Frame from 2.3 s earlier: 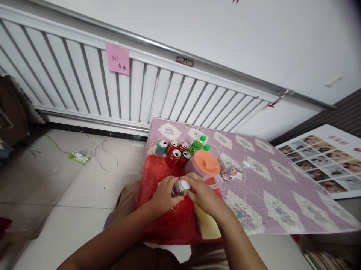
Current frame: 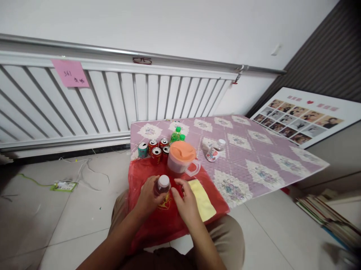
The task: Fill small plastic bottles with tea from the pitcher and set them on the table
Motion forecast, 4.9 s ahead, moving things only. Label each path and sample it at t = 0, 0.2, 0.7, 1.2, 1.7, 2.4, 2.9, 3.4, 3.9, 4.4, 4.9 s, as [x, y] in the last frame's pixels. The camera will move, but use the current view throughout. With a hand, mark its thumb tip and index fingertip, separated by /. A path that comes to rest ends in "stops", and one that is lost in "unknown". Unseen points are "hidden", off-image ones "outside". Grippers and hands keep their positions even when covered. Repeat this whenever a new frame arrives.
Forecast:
yellow cloth: [202, 200] [194, 193] [198, 192] [190, 183] [171, 179] [176, 196] [176, 194] [174, 196] [174, 195] [170, 195] [180, 213]
left hand: [163, 192]/[160, 177] [163, 192]/[160, 177] [164, 193]/[160, 178] [164, 193]/[161, 177] [163, 193]/[161, 177] [159, 196]/[163, 174] [168, 198]/[162, 180] [167, 197]/[159, 175] [167, 196]/[160, 181] [168, 196]/[160, 180] [163, 193]/[156, 177]
right hand: [175, 187]/[175, 180] [193, 195]/[194, 187] [203, 200]/[203, 189] [194, 192]/[193, 173] [174, 181]/[170, 167] [177, 200]/[176, 185] [176, 197]/[177, 183] [175, 203]/[175, 188] [174, 202]/[176, 187] [173, 211]/[169, 192] [188, 224]/[183, 206]

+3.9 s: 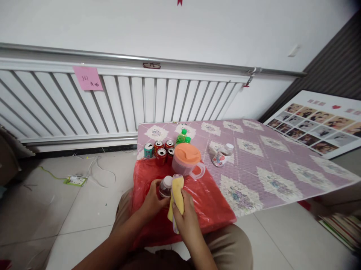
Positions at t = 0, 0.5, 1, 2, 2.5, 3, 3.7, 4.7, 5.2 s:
small clear plastic bottle: [165, 190] [162, 189] [162, 187] [167, 198] [164, 192] [162, 187] [166, 191] [165, 188] [164, 188]
white bottle cap: [168, 181] [166, 181] [162, 178] [156, 183] [161, 180] [164, 177] [169, 181] stops
yellow cloth: [177, 197] [172, 196] [182, 216] [185, 216] [191, 223] [177, 198] [178, 194] [176, 196] [171, 199]
left hand: [170, 197]/[163, 182] [170, 197]/[164, 181] [166, 194]/[159, 178] [167, 207]/[161, 186] unknown
right hand: [176, 204]/[179, 188] [175, 212]/[172, 193] [189, 228]/[185, 208] [182, 205]/[177, 198] [195, 216]/[186, 213] [177, 198]/[179, 185] [177, 195]/[180, 183] [175, 201]/[179, 187] [172, 215]/[169, 194]

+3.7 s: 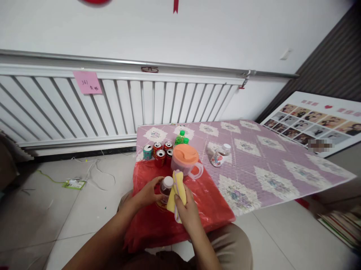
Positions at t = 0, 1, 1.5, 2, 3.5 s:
small clear plastic bottle: [165, 191] [164, 188] [164, 188] [163, 188] [184, 213]
white bottle cap: [168, 181] [168, 181] [167, 181] [167, 181] [191, 201]
yellow cloth: [177, 193] [175, 196] [170, 199] [184, 217] [201, 204]
right hand: [176, 195]/[179, 182] [174, 200]/[177, 187] [172, 214]/[168, 194] [186, 217]/[182, 200] [180, 229]/[180, 201]

